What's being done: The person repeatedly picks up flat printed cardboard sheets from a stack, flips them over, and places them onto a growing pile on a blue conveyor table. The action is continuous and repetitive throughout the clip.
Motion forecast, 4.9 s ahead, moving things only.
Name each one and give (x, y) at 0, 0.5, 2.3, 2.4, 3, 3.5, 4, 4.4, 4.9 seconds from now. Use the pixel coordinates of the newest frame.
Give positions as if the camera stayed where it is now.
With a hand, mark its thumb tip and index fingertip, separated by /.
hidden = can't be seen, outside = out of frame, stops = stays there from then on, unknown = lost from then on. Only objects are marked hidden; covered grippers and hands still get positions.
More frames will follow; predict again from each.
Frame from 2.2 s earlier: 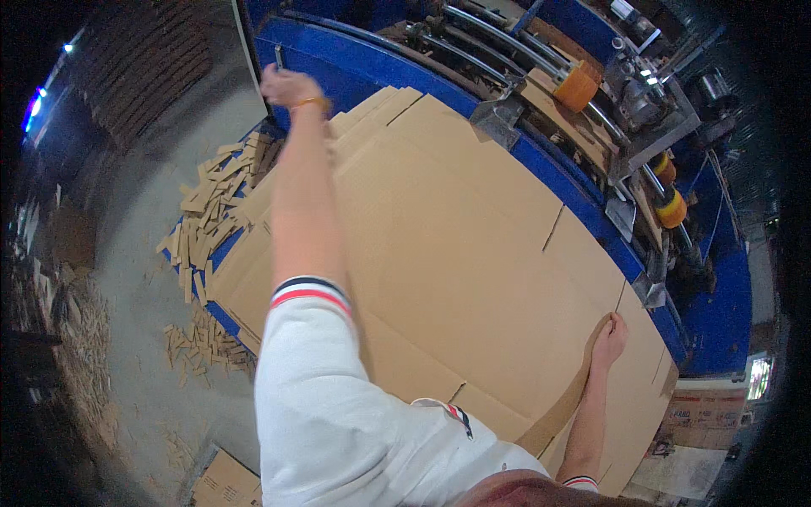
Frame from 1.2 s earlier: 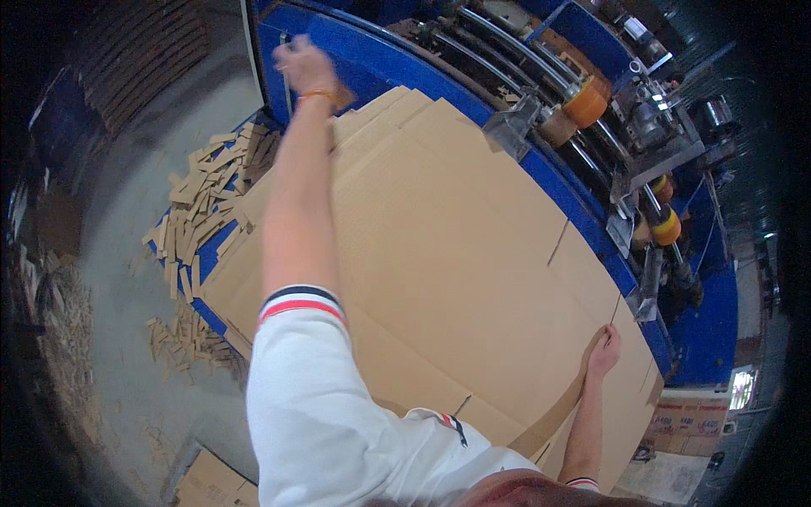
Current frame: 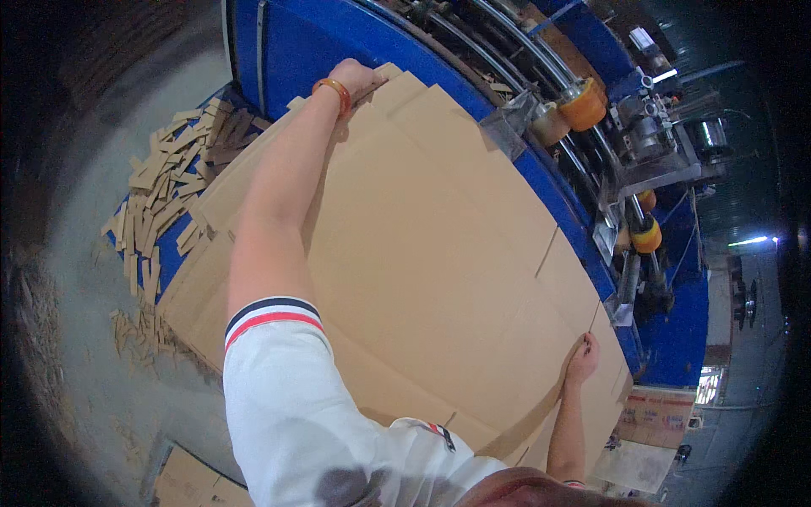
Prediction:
printed cardboard box blank: (437, 273) (437, 273) (546, 424) (484, 349) (544, 384) (534, 353) (530, 329) (528, 318) (566, 225)
small cardboard offcut: (380, 79) (255, 42) hidden hidden hidden hidden hidden hidden hidden
left hand: (387, 78)/(367, 90) (277, 30)/(252, 58) outside/(412, 453) (358, 476)/(350, 410) (278, 243)/(266, 206) (404, 378)/(459, 371) (419, 391)/(471, 383) (430, 364)/(481, 356) (501, 259)/(529, 242)
right hand: (585, 343)/(588, 336) (583, 344)/(585, 337) (535, 450)/(542, 451) (536, 467)/(536, 471) (547, 498)/(550, 493) (552, 451)/(575, 440) (523, 435)/(535, 420) (527, 420)/(540, 404) (579, 342)/(594, 327)

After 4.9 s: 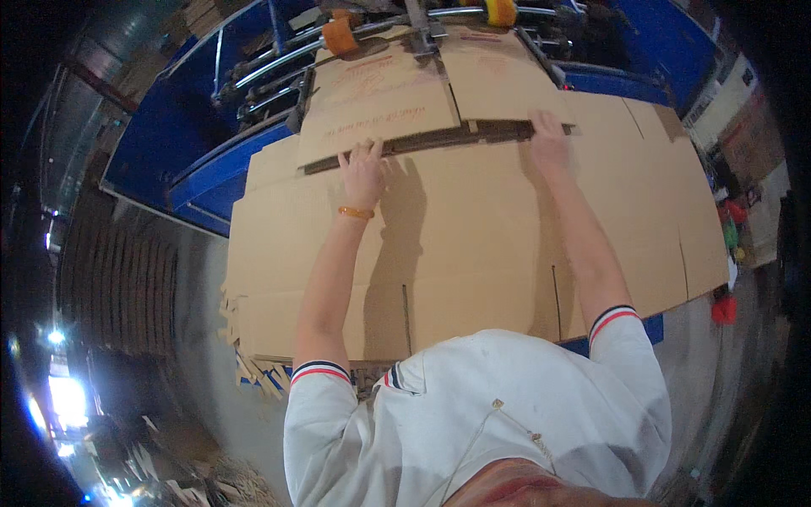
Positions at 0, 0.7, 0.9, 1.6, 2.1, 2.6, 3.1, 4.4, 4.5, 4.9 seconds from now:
printed cardboard box blank: (431, 89) (408, 52) (408, 52) (408, 52) hidden hidden hidden hidden hidden hidden
printed cardboard box blank: (469, 228) (444, 224) (441, 222) (452, 234) (447, 225) (452, 205) (449, 182) (457, 188) (453, 187) (453, 180)
left hand: (374, 172)/(377, 144) (243, 260)/(235, 271) (228, 251)/(216, 263) (306, 360)/(295, 328) (222, 297)/(215, 292) (353, 294)/(356, 261) (364, 292)/(377, 258) (302, 181)/(293, 196) (303, 184)/(289, 191) (401, 304)/(383, 255)
right hand: (534, 138)/(528, 114) (564, 174)/(561, 161) (564, 175)/(562, 162) (662, 274)/(673, 273) (682, 305)/(679, 296) (586, 254)/(594, 233) (544, 259)/(538, 234) (570, 131)/(580, 140) (561, 137)/(571, 137) (532, 280)/(539, 238)

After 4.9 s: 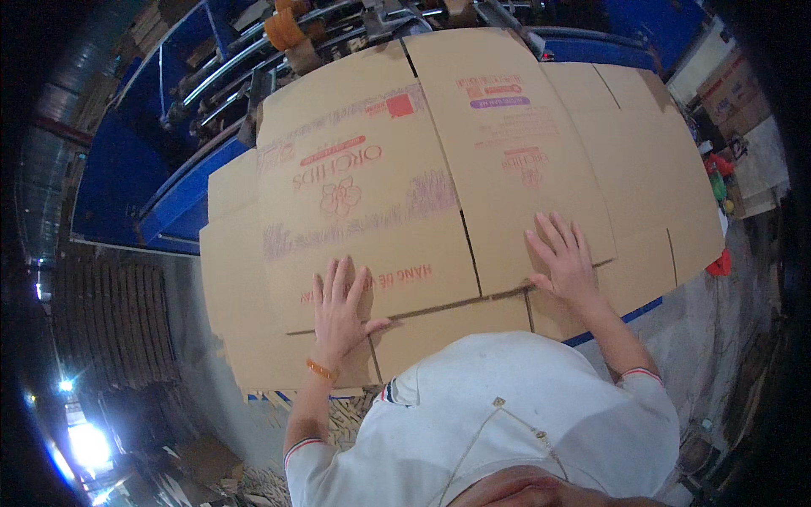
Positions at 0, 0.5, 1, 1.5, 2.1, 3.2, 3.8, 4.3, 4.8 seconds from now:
printed cardboard box blank: (431, 177) (390, 97) (354, 41) (354, 41) (354, 41) hidden hidden hidden hidden
printed cardboard box blank: (463, 317) (463, 317) (423, 229) (403, 240) (427, 256) (447, 211) (418, 190) (426, 190) (431, 189)
left hand: (391, 317)/(364, 268) (351, 184)/(327, 152) (216, 298)/(210, 312) (186, 298)/(176, 311) (221, 444)/(193, 404) (333, 314)/(328, 283) (368, 321)/(383, 285) (247, 191)/(268, 196) (254, 195)/(262, 220)
right hand: (528, 277)/(533, 230) (499, 136)/(503, 102) (554, 211)/(555, 183) (553, 209)/(556, 184) (612, 253)/(627, 238) (585, 261)/(582, 241) (532, 261)/(522, 234) (576, 93)/(562, 108) (567, 91)/(561, 111)

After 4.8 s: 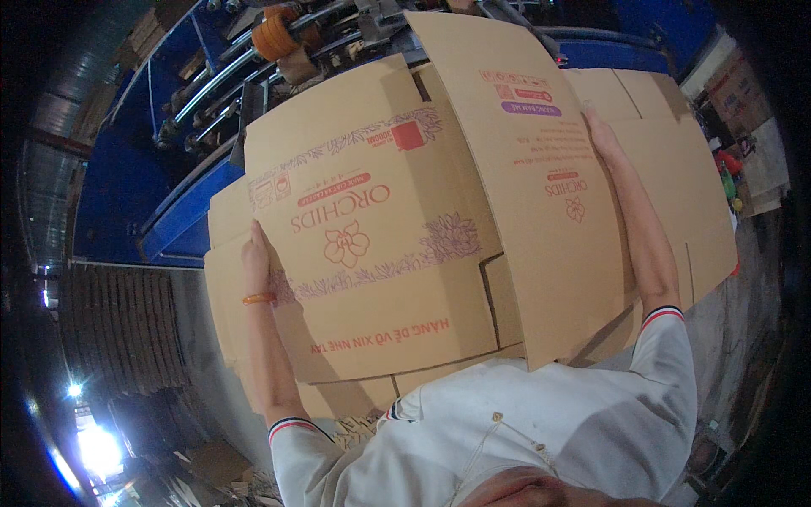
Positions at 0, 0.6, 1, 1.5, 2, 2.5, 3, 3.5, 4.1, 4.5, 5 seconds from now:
printed cardboard box blank: (444, 215) (444, 212) (439, 221) (408, 136) (388, 44) (388, 44) (388, 44) (388, 44) hidden hidden hidden
printed cardboard box blank: (678, 203) (678, 203) (678, 203) (678, 203) (678, 203) (678, 203) (644, 404) (441, 298) (445, 236) (448, 211) (432, 201)
left hand: (254, 222)/(264, 244) (265, 218)/(259, 228) (400, 354)/(381, 316) (385, 232)/(358, 195) (265, 247)/(243, 235) (335, 172)/(309, 146) (168, 257)/(171, 207) (298, 424)/(266, 400) (213, 377)/(207, 371) (324, 352)/(311, 333) (374, 334)/(394, 307)
right hand: (585, 103)/(577, 122) (564, 122)/(576, 123) (524, 333)/(522, 294) (516, 193)/(512, 147) (566, 314)/(579, 288) (553, 315)/(567, 301) (551, 315)/(562, 301) (608, 300)/(623, 286) (696, 330)/(703, 315) (617, 308)/(622, 288) (519, 318)/(505, 304)

